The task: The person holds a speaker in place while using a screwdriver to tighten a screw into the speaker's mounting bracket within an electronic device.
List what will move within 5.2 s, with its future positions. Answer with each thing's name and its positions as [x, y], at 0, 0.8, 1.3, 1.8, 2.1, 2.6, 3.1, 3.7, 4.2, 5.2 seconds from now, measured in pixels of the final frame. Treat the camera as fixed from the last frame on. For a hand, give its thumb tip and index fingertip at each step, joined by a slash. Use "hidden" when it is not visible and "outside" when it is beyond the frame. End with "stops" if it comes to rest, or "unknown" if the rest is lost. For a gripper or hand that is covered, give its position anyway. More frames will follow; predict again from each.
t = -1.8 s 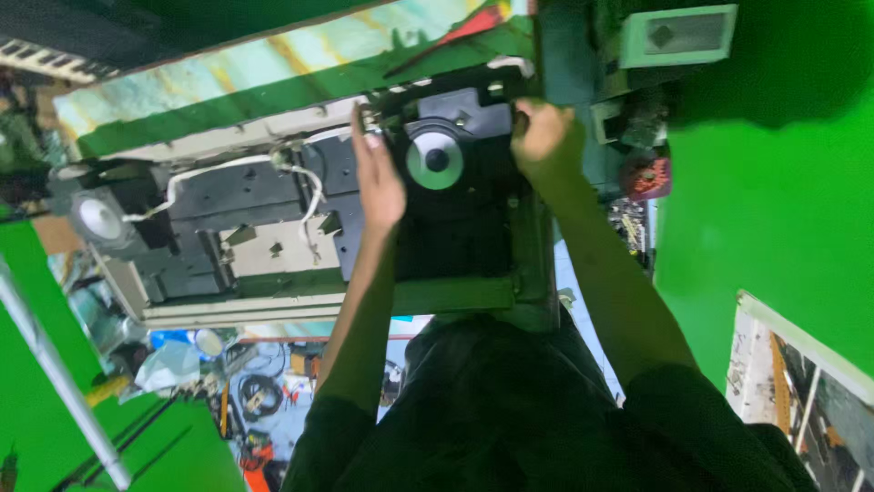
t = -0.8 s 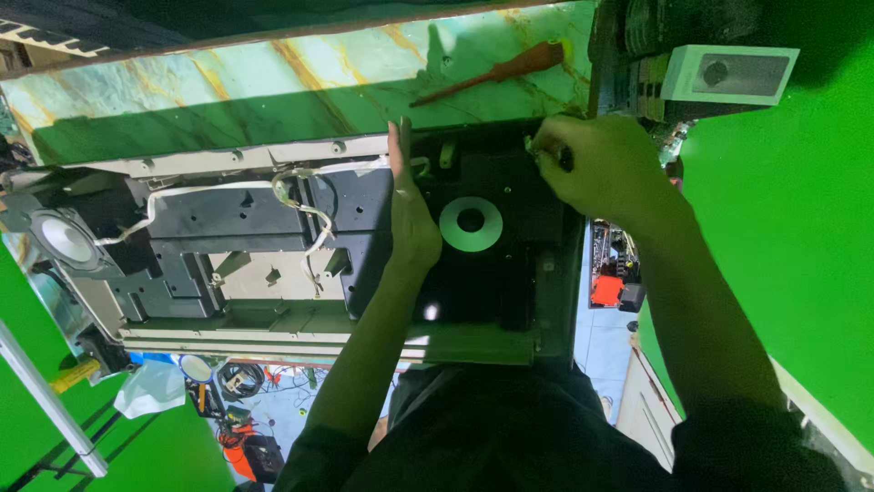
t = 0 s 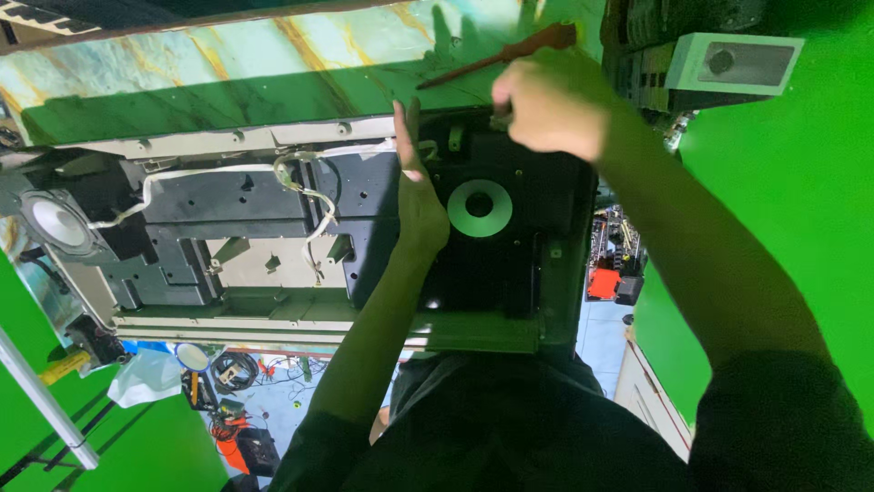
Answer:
crumpled white tissue: [500, 120] [513, 102] [477, 118] [474, 108] [434, 124] hidden hidden [474, 250] [561, 192] [511, 150]
left hand: [406, 170]/[394, 102] [414, 167]/[396, 107] [418, 158]/[403, 96] [331, 209]/[322, 142] [289, 240]/[285, 163] [265, 267]/[267, 196] [269, 292]/[275, 212] [330, 306]/[328, 234] [350, 341]/[348, 262] [343, 338]/[352, 264]
right hand: [540, 119]/[517, 111] [531, 92]/[524, 91] [487, 103]/[478, 100] [503, 120]/[488, 110] [450, 111]/[444, 106] [428, 179]/[434, 185] [434, 175]/[439, 171] [484, 262]/[475, 249] [575, 184]/[569, 172] [537, 139]/[522, 129]

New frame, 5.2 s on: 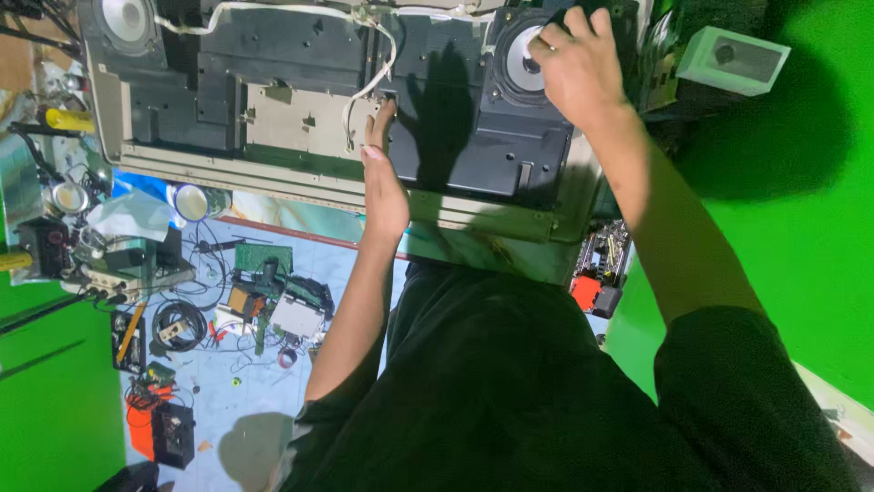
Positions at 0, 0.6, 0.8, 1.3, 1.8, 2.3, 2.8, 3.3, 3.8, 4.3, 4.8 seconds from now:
crumpled white tissue: [531, 63] [517, 94] [543, 62] [538, 58] [554, 70] [505, 76] [498, 66] [506, 91] [580, 31] [597, 57] [611, 79]
left hand: [371, 146]/[388, 105] [373, 152]/[376, 108] [365, 148]/[366, 99] [369, 150]/[364, 104] [385, 155]/[381, 108] [400, 150]/[392, 105] [408, 152]/[401, 105] [429, 140]/[425, 100] [452, 133]/[443, 92] [492, 91]/[470, 63] [517, 94]/[481, 61]
right hand: [554, 54]/[544, 45] [528, 93]/[517, 87] [553, 85]/[541, 74] [557, 69]/[541, 56] [565, 85]/[563, 79] [515, 91]/[508, 79] [516, 91]/[502, 76] [520, 120]/[515, 99] [578, 57]/[582, 52] [528, 43]/[525, 26] [614, 99]/[613, 88]

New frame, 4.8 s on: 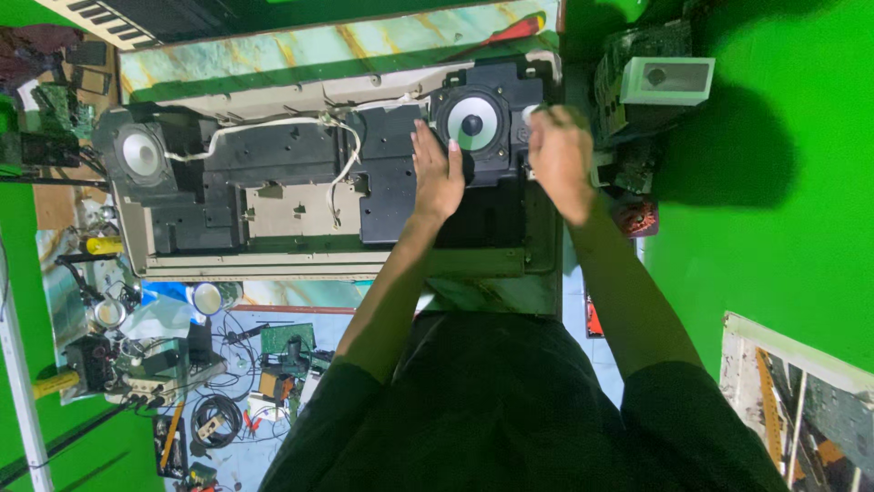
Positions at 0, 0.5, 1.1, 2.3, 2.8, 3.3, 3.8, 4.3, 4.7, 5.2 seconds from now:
crumpled white tissue: [531, 115] [508, 91] [434, 83] [512, 175] [507, 193] [494, 253] [404, 330] [297, 413] [316, 411] [412, 321]
left hand: [454, 144]/[420, 123] [454, 142]/[418, 119] [439, 153]/[413, 138] [403, 204]/[402, 176] [446, 231]/[445, 205] [489, 268]/[486, 248] [393, 344]/[396, 306] [288, 412]/[292, 407] [317, 418]/[322, 404] [410, 316]/[415, 299]
right hand: [539, 131]/[535, 122] [517, 110]/[512, 102] [453, 102]/[447, 94] [520, 184]/[518, 177] [528, 200]/[521, 192] [518, 250]/[515, 235] [435, 322]/[439, 303] [332, 401]/[338, 380] [340, 398]/[347, 384] [423, 313]/[424, 303]

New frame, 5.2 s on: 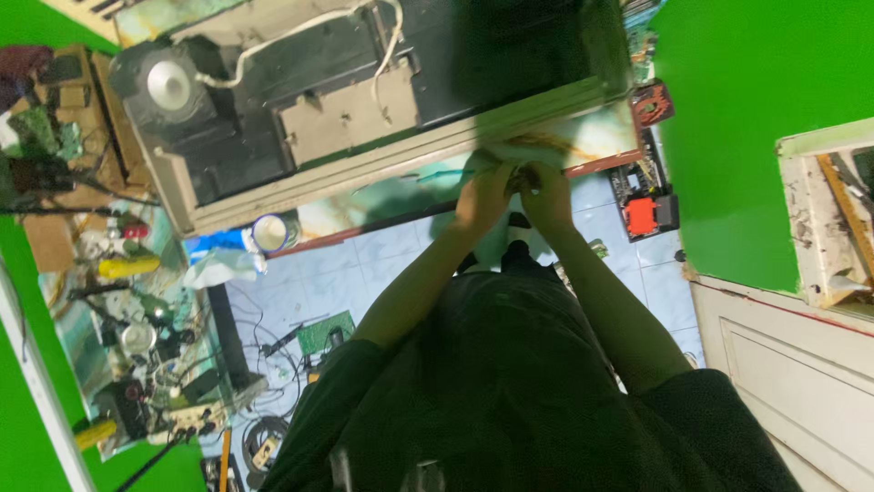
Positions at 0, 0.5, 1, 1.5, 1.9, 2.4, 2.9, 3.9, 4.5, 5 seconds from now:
crumpled white tissue: [519, 178] hidden hidden hidden hidden [523, 156] stops
long screwdriver with orange and black handle: hidden hidden hidden hidden hidden hidden hidden [395, 181] [482, 198] [479, 215]
left hand: [510, 183]/[513, 162] [509, 164]/[524, 147] [522, 161]/[512, 145] [461, 201]/[458, 194] [388, 232]/[382, 228] [343, 283]/[296, 234] [352, 230]/[344, 208] [370, 212]/[368, 196] [369, 234]/[367, 231] [338, 219]/[327, 209]
right hand: [523, 177]/[522, 166] [535, 165]/[533, 157] [553, 162]/[555, 137] [546, 166]/[540, 158] [481, 209]/[467, 191] [386, 274]/[367, 212] [394, 259]/[389, 246] [427, 263]/[415, 253] [449, 220]/[457, 215] [491, 205]/[491, 200]

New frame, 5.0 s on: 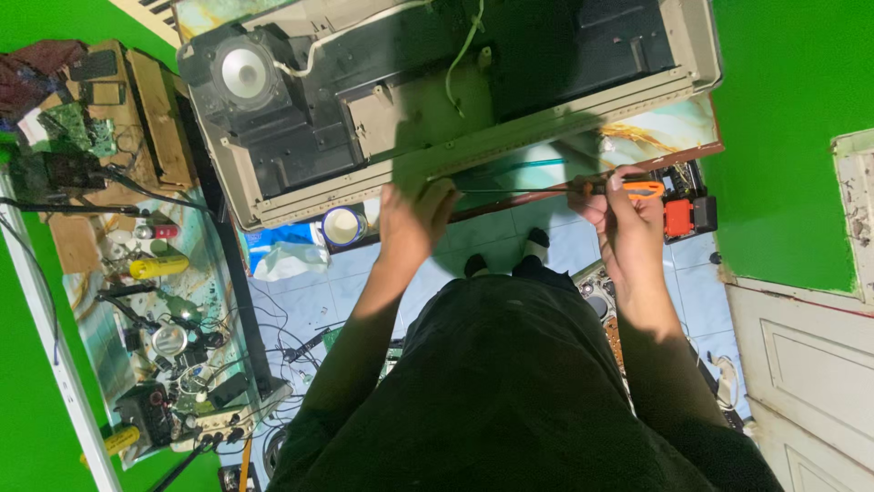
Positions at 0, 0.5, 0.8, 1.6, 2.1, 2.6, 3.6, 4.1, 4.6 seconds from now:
long screwdriver with orange and black handle: [612, 189] [618, 177] [653, 143] outside outside outside outside outside outside
left hand: [454, 195]/[446, 183] [432, 161]/[425, 167] [466, 110]/[456, 115] outside outside outside outside stops
right hand: [618, 181]/[614, 176] [622, 179]/[620, 174] [661, 153]/[657, 136] outside outside outside outside outside outside

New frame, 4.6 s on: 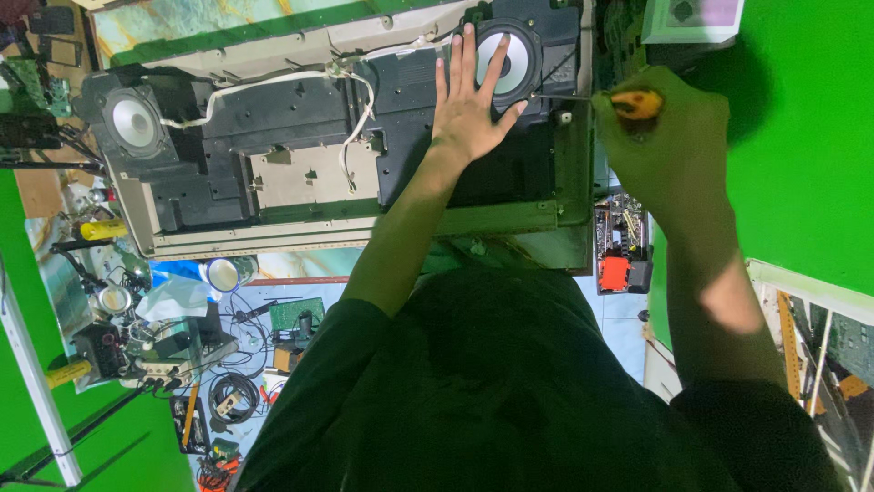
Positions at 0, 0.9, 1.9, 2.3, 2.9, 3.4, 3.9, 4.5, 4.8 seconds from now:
long screwdriver with orange and black handle: [623, 102] [589, 64] [590, 62] [574, 54] [567, 68] [559, 80] [574, 67] [597, 56] [601, 72]
left hand: [521, 106]/[504, 39] [515, 113]/[512, 50] [546, 92]/[555, 85] [543, 90]/[552, 81] [552, 88]/[550, 80] [553, 95]/[542, 92] [551, 96]/[545, 85] [558, 94]/[551, 89] [561, 99]/[557, 90]
right hand: [598, 106]/[615, 104] [571, 80]/[587, 68] [565, 63]/[594, 59] [565, 67]/[580, 46] [559, 43]/[594, 34] [578, 93]/[586, 58] [556, 72]/[586, 58] [575, 82]/[601, 51] [583, 103]/[606, 59]

